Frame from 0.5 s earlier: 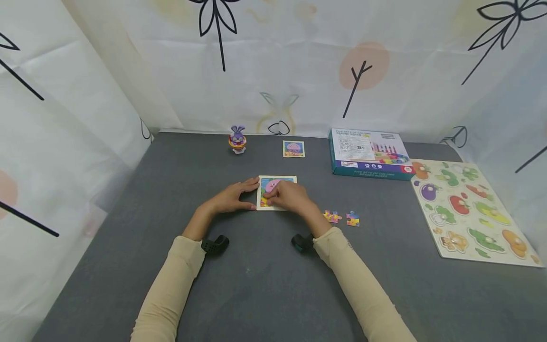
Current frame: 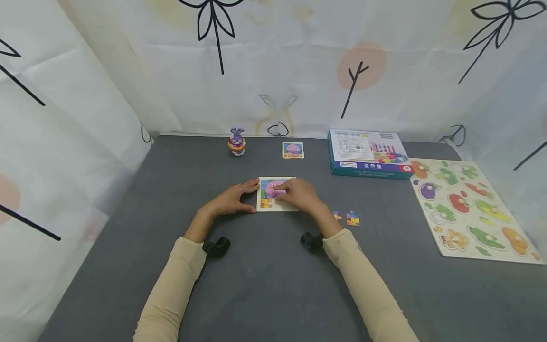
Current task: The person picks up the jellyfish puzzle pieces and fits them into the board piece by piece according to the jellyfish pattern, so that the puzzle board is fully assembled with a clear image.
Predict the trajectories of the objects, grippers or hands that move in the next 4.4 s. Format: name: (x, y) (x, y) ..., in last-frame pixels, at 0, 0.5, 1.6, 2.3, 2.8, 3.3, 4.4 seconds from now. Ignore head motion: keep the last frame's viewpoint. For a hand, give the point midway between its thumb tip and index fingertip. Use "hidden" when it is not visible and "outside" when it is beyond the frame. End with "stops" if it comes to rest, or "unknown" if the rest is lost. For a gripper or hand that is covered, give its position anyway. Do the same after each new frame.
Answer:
orange and pink jigsaw piece: (336, 216) (336, 216) (330, 216) (330, 216) (325, 213) (297, 206) (276, 203)
right hand: (272, 195) (309, 198) (332, 217) (333, 217) (329, 214) (300, 206) (271, 205)

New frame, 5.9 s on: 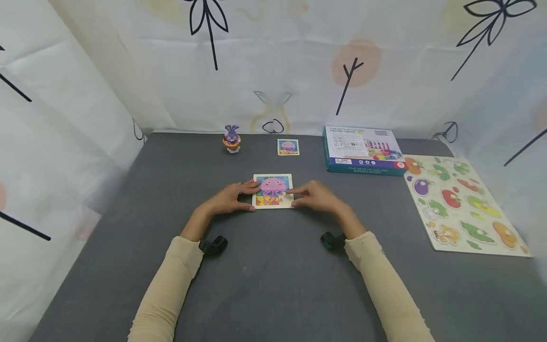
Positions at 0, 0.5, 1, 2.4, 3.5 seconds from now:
blue, purple and yellow jigsaw piece: (347, 214) (347, 214) (348, 215) (336, 206) (285, 199)
right hand: (288, 200) (333, 209) (346, 216) (339, 210) (286, 200)

